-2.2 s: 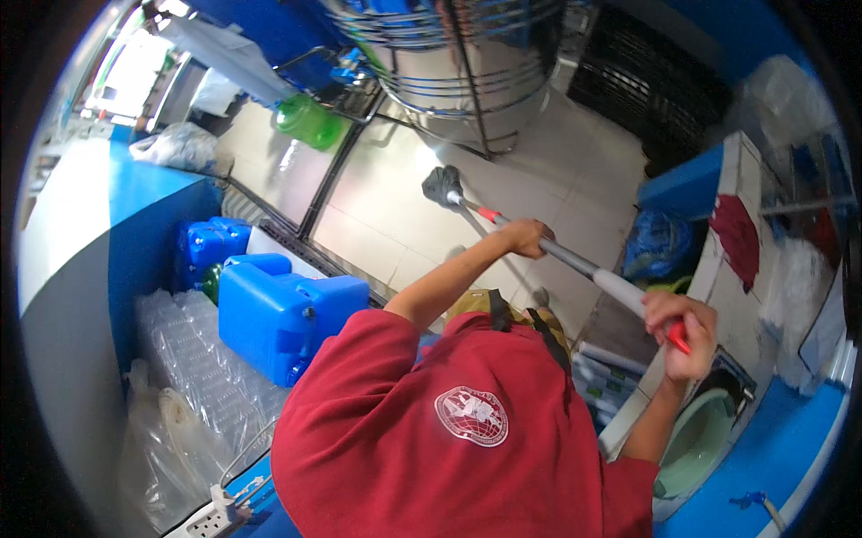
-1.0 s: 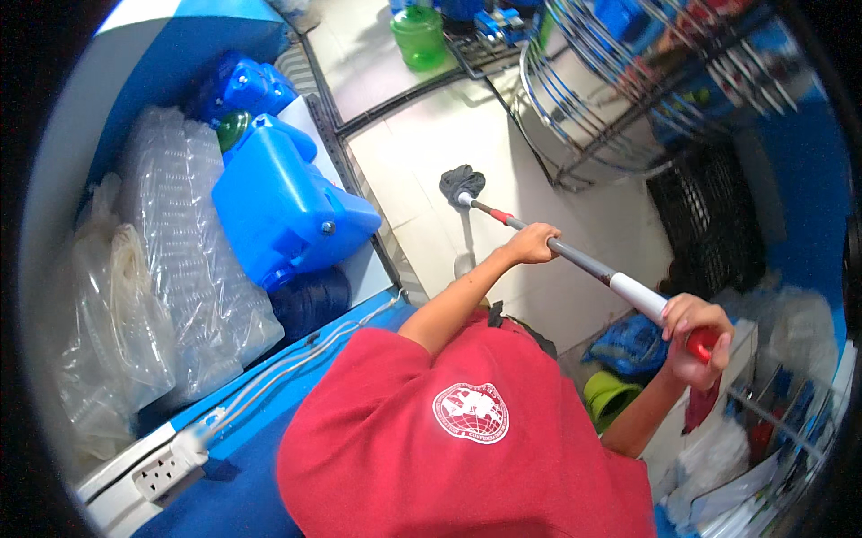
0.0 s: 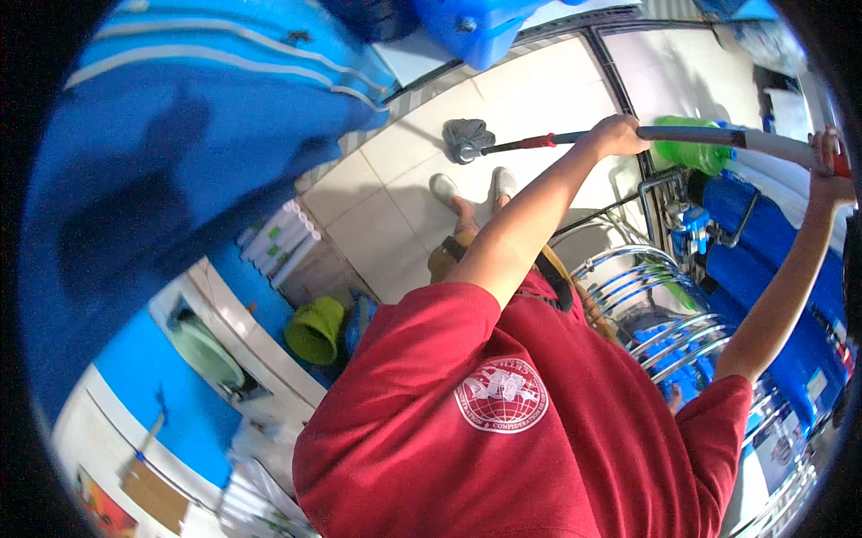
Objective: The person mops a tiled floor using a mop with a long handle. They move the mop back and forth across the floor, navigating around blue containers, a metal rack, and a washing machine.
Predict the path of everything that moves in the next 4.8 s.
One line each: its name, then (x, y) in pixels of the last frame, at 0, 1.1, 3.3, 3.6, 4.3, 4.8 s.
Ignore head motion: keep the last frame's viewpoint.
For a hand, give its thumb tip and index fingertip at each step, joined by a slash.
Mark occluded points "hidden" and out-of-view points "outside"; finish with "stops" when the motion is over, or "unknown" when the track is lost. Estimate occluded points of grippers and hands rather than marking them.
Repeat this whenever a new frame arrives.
long-handled mop with grey head: (652, 133) (447, 299) (484, 269) (442, 344) (414, 381) (398, 293)
left hand: (646, 144)/(635, 140) (454, 252)/(444, 256) (454, 211)/(455, 207) (441, 279)/(443, 280) (424, 318)/(431, 313) (391, 242)/(398, 250)

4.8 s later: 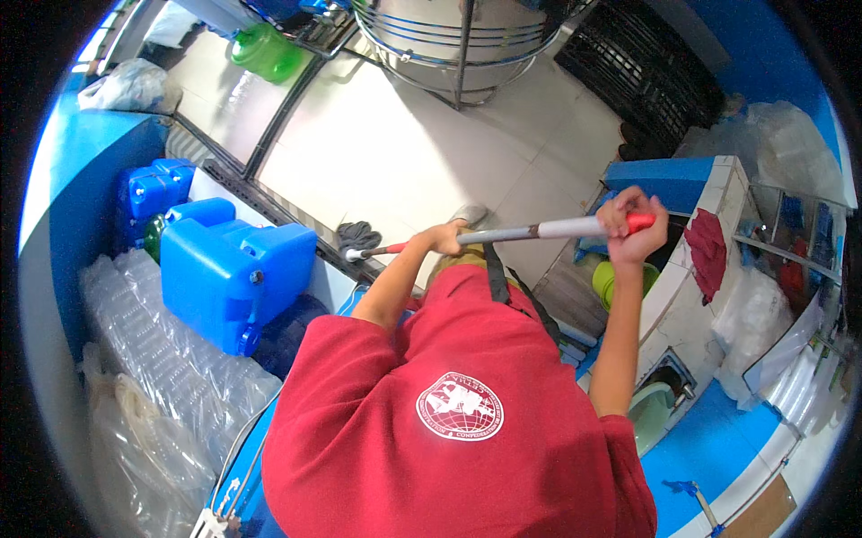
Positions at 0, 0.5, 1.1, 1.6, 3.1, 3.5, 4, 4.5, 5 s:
long-handled mop with grey head: (481, 237) (527, 219) (623, 150) (613, 185) (652, 219) (640, 240) (569, 307) (548, 280) (647, 216)
left hand: (462, 251)/(473, 240) (493, 241)/(495, 235) (599, 162)/(598, 155) (587, 198)/(582, 194) (609, 199)/(606, 192) (590, 213)/(585, 205) (521, 284)/(512, 279) (504, 278)/(486, 269) (583, 218)/(579, 211)
right hand: (663, 197)/(629, 210) (739, 219)/(708, 233) (798, 263)/(781, 230) (805, 158)/(778, 142) (758, 359)/(736, 321) (768, 380)/(743, 333) (720, 365)/(689, 351) (699, 295)/(671, 292) (796, 268)/(778, 247)

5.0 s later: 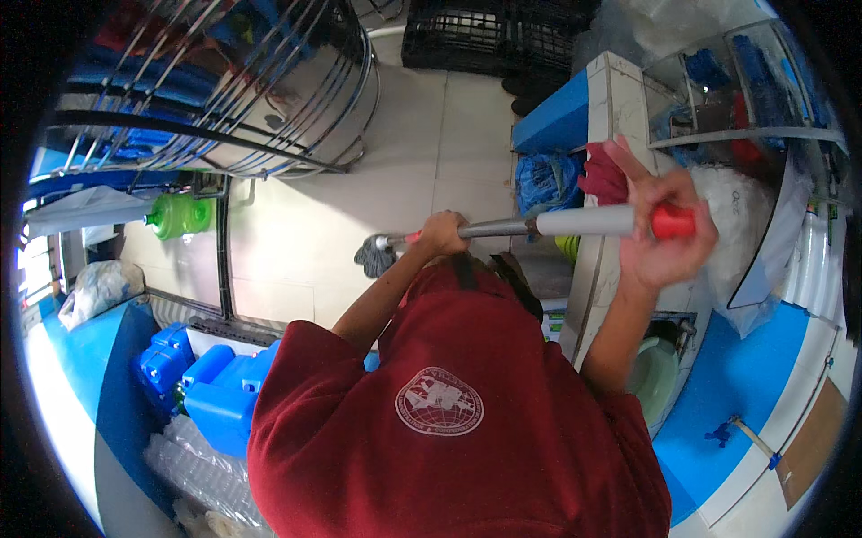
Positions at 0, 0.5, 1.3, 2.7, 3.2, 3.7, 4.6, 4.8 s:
long-handled mop with grey head: (488, 229) (497, 119) (493, 193) (371, 352) (268, 287) (319, 292) (532, 406) (533, 369)
left hand: (465, 237)/(461, 230) (477, 129)/(478, 116) (473, 175)/(470, 167) (377, 329)/(372, 319) (300, 246)/(291, 246) (330, 259)/(321, 257) (514, 383)/(515, 376) (504, 336)/(507, 332)
right hand: (707, 207)/(654, 195) (667, 166)/(616, 166) (664, 315)/(618, 295) (450, 440)/(440, 444) (292, 399)/(274, 406) (376, 413)/(384, 416) outside (575, 508)/(562, 505)

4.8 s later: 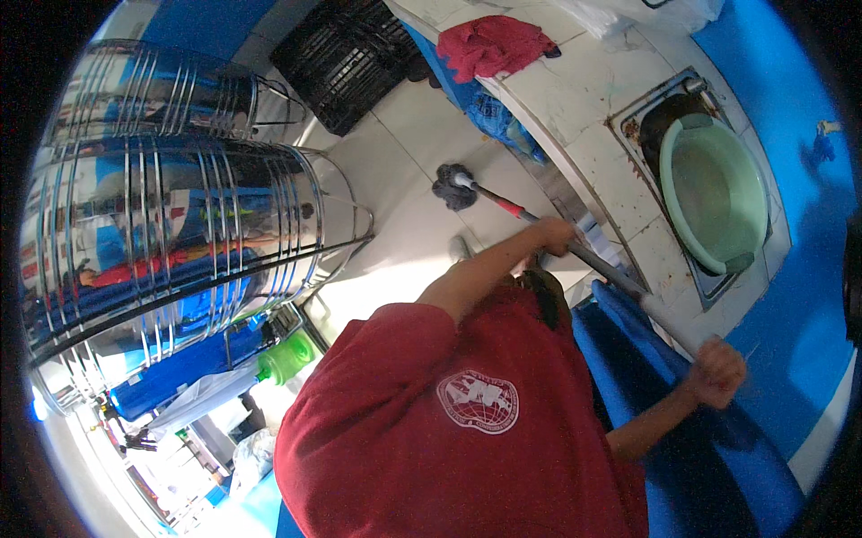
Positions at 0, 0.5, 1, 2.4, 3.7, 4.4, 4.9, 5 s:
long-handled mop with grey head: (585, 254) (372, 138) (387, 161) (495, 365) (453, 212) (319, 154) (294, 143) (293, 137)
left hand: (558, 250)/(560, 245) (414, 172)/(406, 147) (413, 251)/(408, 249) (492, 346)/(495, 341) (465, 224)/(470, 210) (351, 152)/(346, 152) (327, 143)/(321, 140) (323, 141)/(315, 135)
right hand: (730, 378)/(714, 383) (453, 176)/(439, 188) (482, 204)/(466, 211) outside/(581, 533) (506, 311)/(485, 297) (301, 190)/(293, 187) (275, 166)/(262, 166) (279, 155)/(266, 156)

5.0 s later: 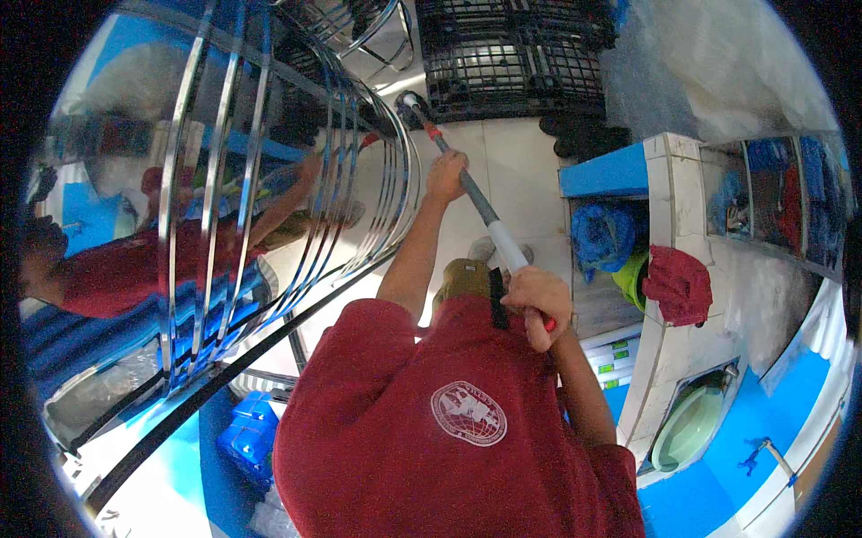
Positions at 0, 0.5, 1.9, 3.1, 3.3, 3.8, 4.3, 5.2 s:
long-handled mop with grey head: (474, 192) (513, 194) (575, 220) (500, 104) (480, 89) (522, 126) (540, 184) (505, 325)
left hand: (465, 176)/(462, 162) (494, 179)/(491, 168) (539, 196)/(536, 188) (494, 128)/(488, 122) (476, 113)/(469, 109) (515, 140)/(504, 143) (521, 167)/(512, 171) (513, 296)/(506, 289)
right hand: (523, 313)/(510, 304) (577, 289)/(567, 283) (647, 332)/(641, 333) (607, 149)/(586, 145) (562, 110)/(549, 111) (635, 189)/(610, 177) (622, 269)/(615, 268) (640, 293)/(573, 287)

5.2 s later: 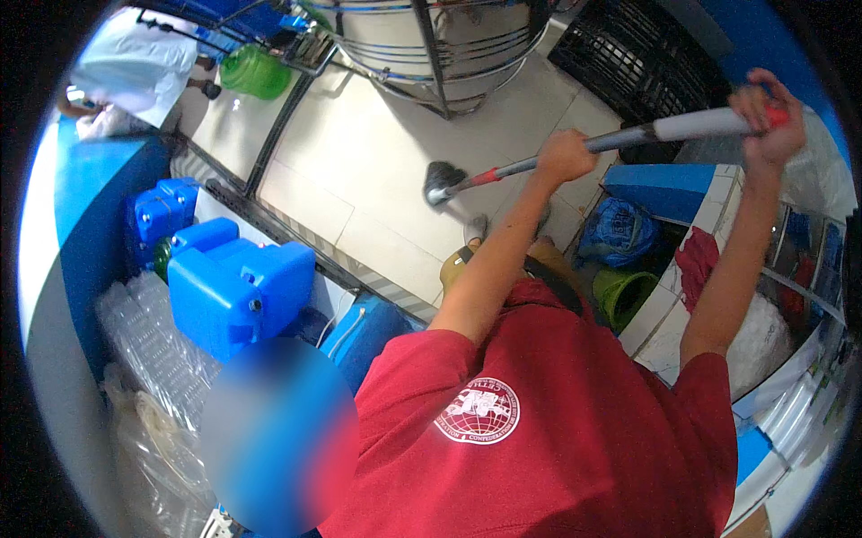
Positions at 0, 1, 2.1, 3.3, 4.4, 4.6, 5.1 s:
long-handled mop with grey head: (609, 141) (691, 240) (475, 229) (622, 232) (544, 446) (513, 468) (529, 371)
left hand: (595, 154)/(586, 149) (665, 242)/(661, 230) (464, 231)/(454, 229) (596, 223)/(606, 199) (525, 395)/(535, 389) (494, 423)/(501, 418) (506, 324)/(512, 320)
right hand: (784, 94)/(750, 72) (814, 339)/(802, 326) (609, 220)/(588, 221) (640, 351)/(631, 335) outside outside outside/(509, 534)

